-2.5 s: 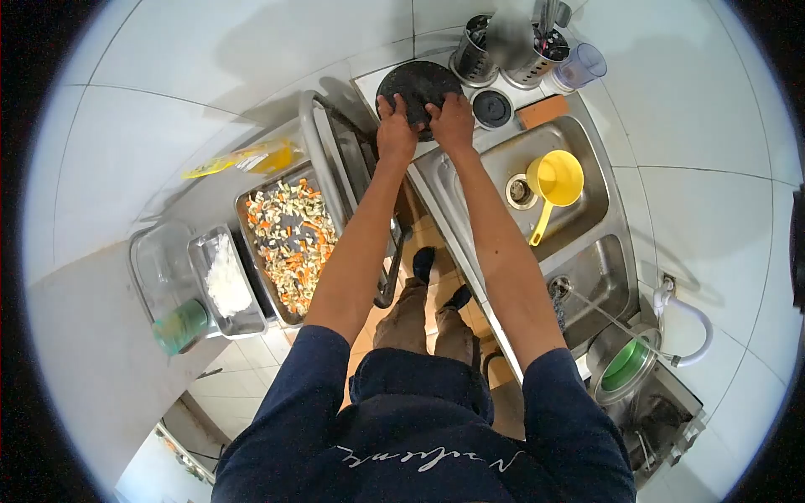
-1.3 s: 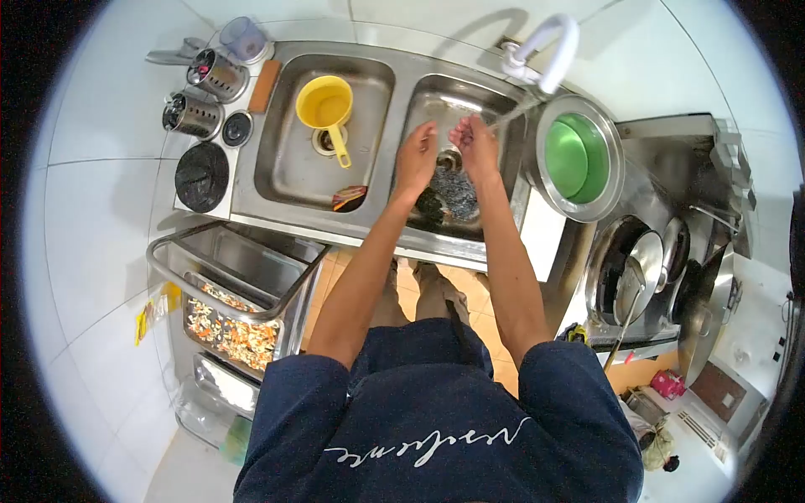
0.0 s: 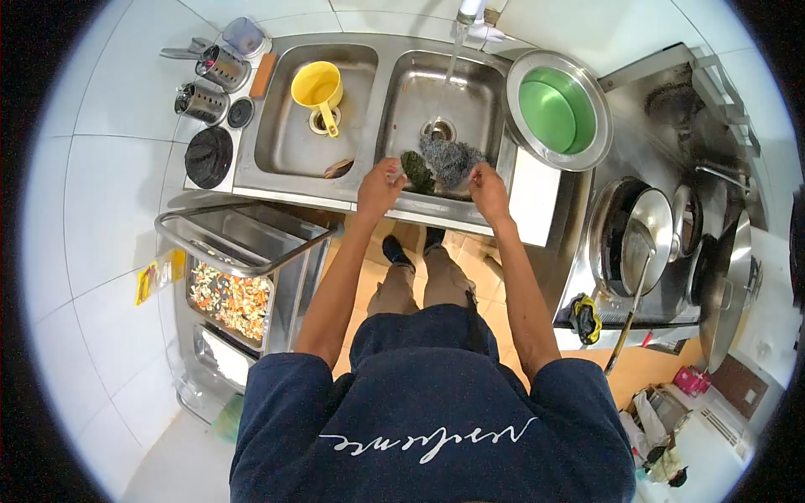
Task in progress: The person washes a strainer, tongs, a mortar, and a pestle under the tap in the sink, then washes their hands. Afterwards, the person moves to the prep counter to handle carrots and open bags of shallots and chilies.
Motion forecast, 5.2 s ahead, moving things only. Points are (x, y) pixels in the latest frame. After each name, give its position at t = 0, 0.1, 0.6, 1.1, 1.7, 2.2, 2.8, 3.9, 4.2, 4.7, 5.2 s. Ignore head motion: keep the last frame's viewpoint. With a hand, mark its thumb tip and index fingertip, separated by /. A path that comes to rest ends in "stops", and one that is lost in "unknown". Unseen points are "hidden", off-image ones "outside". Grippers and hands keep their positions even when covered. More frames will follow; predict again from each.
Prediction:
left hand: (402, 176)/(396, 159) (400, 182)/(395, 168) (399, 210)/(397, 198) (381, 234)/(378, 227) (420, 157)/(417, 147) (394, 190)/(391, 177) (376, 256)/(362, 239) (389, 444)/(388, 439) (404, 471)/(403, 466) (440, 490)/(436, 488) (484, 497)/(481, 495)
right hand: (471, 189)/(471, 163) (469, 201)/(469, 167) (491, 229)/(488, 211) (522, 208)/(518, 198) (497, 74)/(499, 63) (495, 34)/(500, 21) (459, 204)/(460, 188) (418, 400)/(405, 397) (418, 446)/(410, 440) (426, 480)/(417, 476) (456, 494)/(450, 496)

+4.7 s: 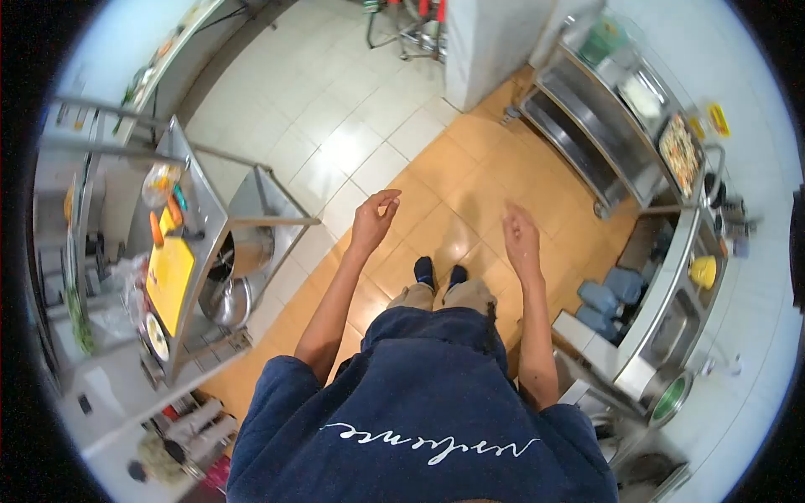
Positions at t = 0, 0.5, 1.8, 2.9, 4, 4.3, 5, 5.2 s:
left hand: (398, 198)/(397, 191) (295, 260)/(295, 254) (170, 318)/(170, 315) (148, 273)/(150, 268) (305, 339)/(316, 330) (367, 350)/(377, 342) (500, 367)/(505, 355) (508, 364)/(513, 353)
right hand: (512, 210)/(514, 196) (381, 225)/(374, 211) (187, 241)/(179, 233) (172, 217)/(172, 213) (381, 419)/(385, 413) (449, 434)/(454, 428) (575, 425)/(579, 425) (566, 412)/(573, 416)

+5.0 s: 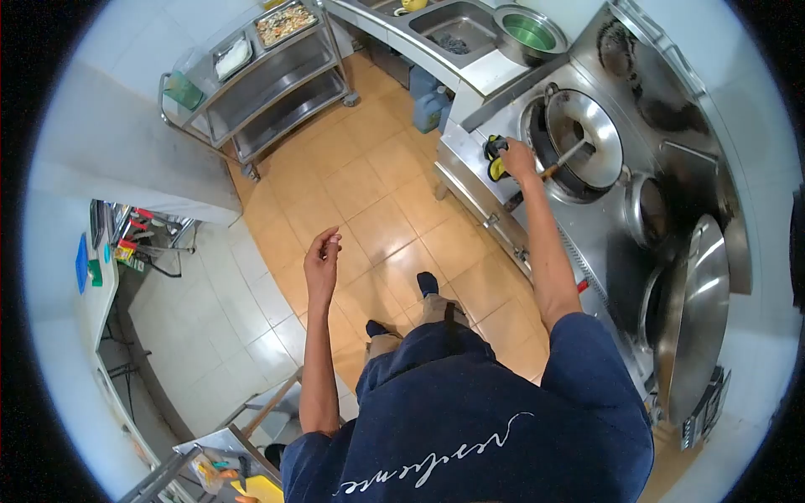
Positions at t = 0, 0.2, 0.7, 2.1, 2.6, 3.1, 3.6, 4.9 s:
yellow cloth with black trim: (497, 158) (497, 161) (449, 130) (269, 497) (250, 496) (227, 467) stops
thick peeled carrot: (247, 499) (247, 499) (247, 499) (247, 499) (247, 499) (247, 499) (247, 499) outside
left hand: (336, 235)/(336, 227) (336, 227)/(336, 219) (318, 258)/(317, 249) outside/(266, 501) outside outside outside outside
right hand: (499, 144)/(505, 139) (498, 155)/(509, 147) (463, 106)/(465, 101) (256, 498)/(258, 485) (227, 491)/(235, 484) (213, 467)/(206, 460) (241, 498)/(238, 494) outside

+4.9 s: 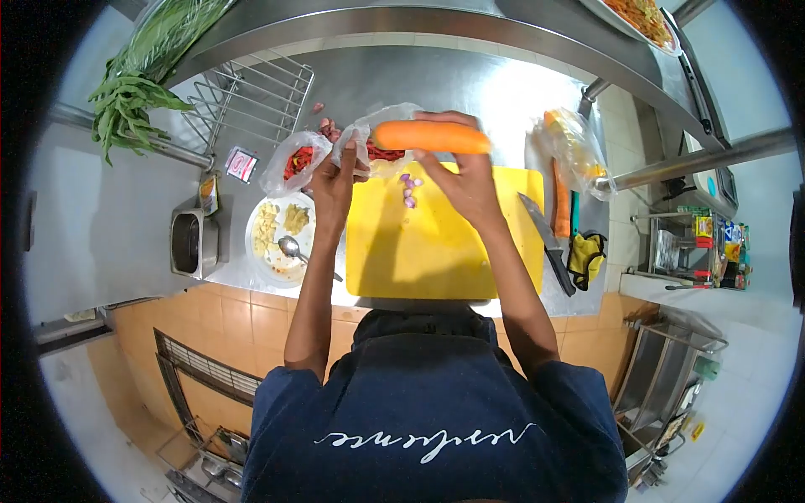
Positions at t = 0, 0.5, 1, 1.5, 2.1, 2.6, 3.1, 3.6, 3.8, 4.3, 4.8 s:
thick peeled carrot: (431, 136) (379, 157) (404, 157) (397, 159) (378, 164) (376, 172) (389, 171) (408, 163) (420, 161) (399, 160) (399, 160)
long slender carrot: (561, 201) (561, 201) (561, 189) (537, 187) (381, 145) (401, 152) (393, 162) (406, 151) (415, 148) (397, 148) (397, 148)
clear bag of long dark red chilies: (381, 142) (400, 145) (398, 147) (393, 151) (379, 148) (396, 149) (396, 156) (406, 153) (417, 148) (404, 147) (404, 147)
bunch of peeled purple shallots: (410, 190) (410, 190) (410, 190) (410, 190) (410, 190) (410, 190) (426, 195) (442, 199) (451, 203) (455, 209) (437, 211)
left hand: (349, 142)/(357, 141) (360, 153)/(374, 171) (353, 141)/(366, 160) (347, 148)/(362, 162) (343, 147)/(356, 142) (351, 144)/(347, 126) (357, 173)/(347, 147) (408, 173)/(371, 150) (415, 164)/(386, 141) (285, 162)/(278, 139) (271, 164)/(267, 150)
right hand: (418, 150)/(432, 120) (388, 156)/(384, 148) (558, 193)/(567, 183) (533, 192)/(536, 179) (403, 157)/(391, 136) (426, 165)/(430, 155) (400, 196)/(402, 173) (444, 214)/(440, 205) (451, 215)/(446, 205) (451, 208)/(449, 198) (436, 213)/(433, 203)

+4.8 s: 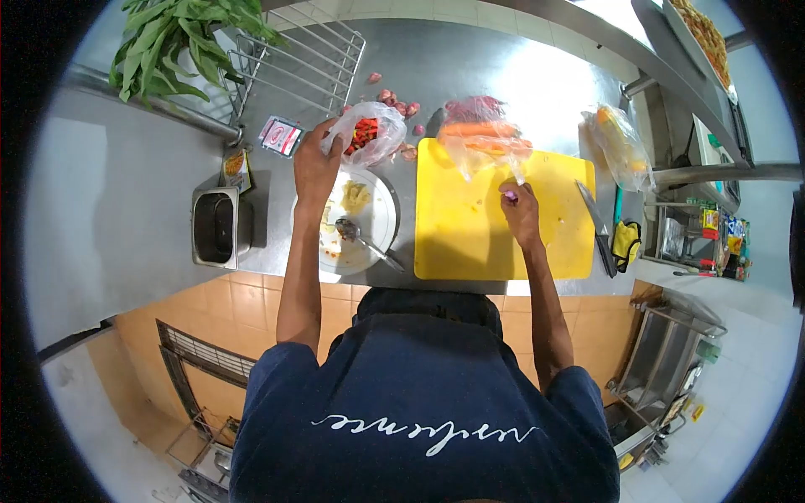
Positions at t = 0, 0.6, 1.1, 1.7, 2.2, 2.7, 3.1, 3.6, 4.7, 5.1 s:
clear bag of small bright red chilies: (367, 133) (367, 134) (359, 136) (355, 135) stops
bunch of peeled purple shallots: (509, 194) (485, 192) (373, 127) (346, 135) (348, 134) (347, 136) (348, 133) hidden (347, 135) (344, 134)
handful of unpeeled shallots: (406, 108) (406, 108) (406, 108) (406, 108) (406, 108) (403, 113) (415, 94) (348, 129) hidden hidden
left hand: (339, 134)/(333, 117) (333, 132)/(329, 120) (328, 126)/(322, 113) (305, 130)/(299, 114) (310, 133)/(302, 116) (309, 137)/(301, 120) (316, 130)/(308, 113) (319, 128)/(310, 109) (297, 123)/(290, 110) (302, 131)/(296, 116)
right hand: (507, 196)/(505, 186) (479, 192)/(478, 185) (366, 133)/(362, 127) (407, 116)/(407, 115) (411, 116)/(412, 113) (406, 117)/(405, 105) (408, 98)/(411, 89) (348, 137)/(343, 127) (392, 144)/(398, 141) (391, 96)/(386, 85)

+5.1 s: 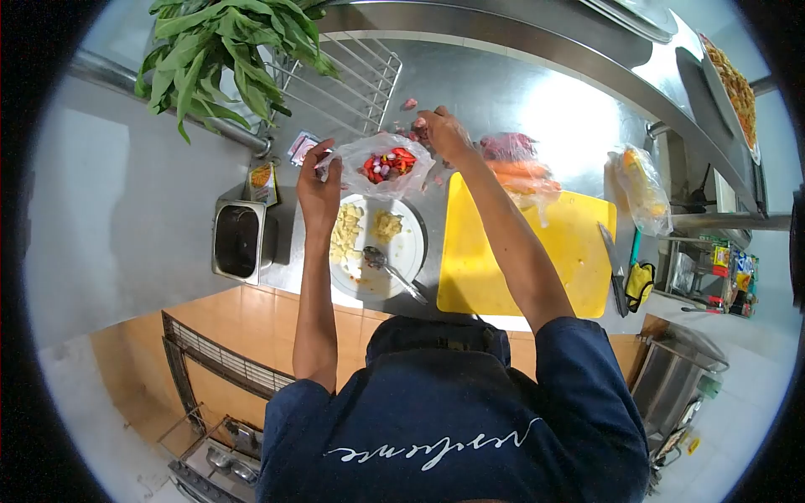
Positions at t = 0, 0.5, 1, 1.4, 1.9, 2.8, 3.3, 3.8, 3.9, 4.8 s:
handful of unpeeled shallots: (423, 128) (445, 130) (380, 157) hidden hidden hidden hidden hidden hidden hidden
few unpeeled shallots: hidden (410, 134) (410, 134) (410, 134) (410, 134) (427, 122) (372, 161) hidden hidden hidden
left hand: (338, 158)/(333, 140) (343, 157)/(337, 139) (351, 150)/(345, 133) (339, 148)/(334, 134) (321, 154)/(317, 140) (322, 154)/(319, 140) (334, 143)/(327, 128) (325, 157)/(320, 149) (324, 156)/(317, 146) (342, 121)/(338, 109)
right hand: (427, 125)/(422, 113) (441, 139)/(435, 123) (379, 165)/(369, 151) (447, 130)/(444, 130) (446, 151)/(441, 139) (422, 125)/(415, 116) (369, 160)/(362, 152) (411, 113)/(401, 105) (419, 113)/(412, 105) (427, 111)/(425, 103)

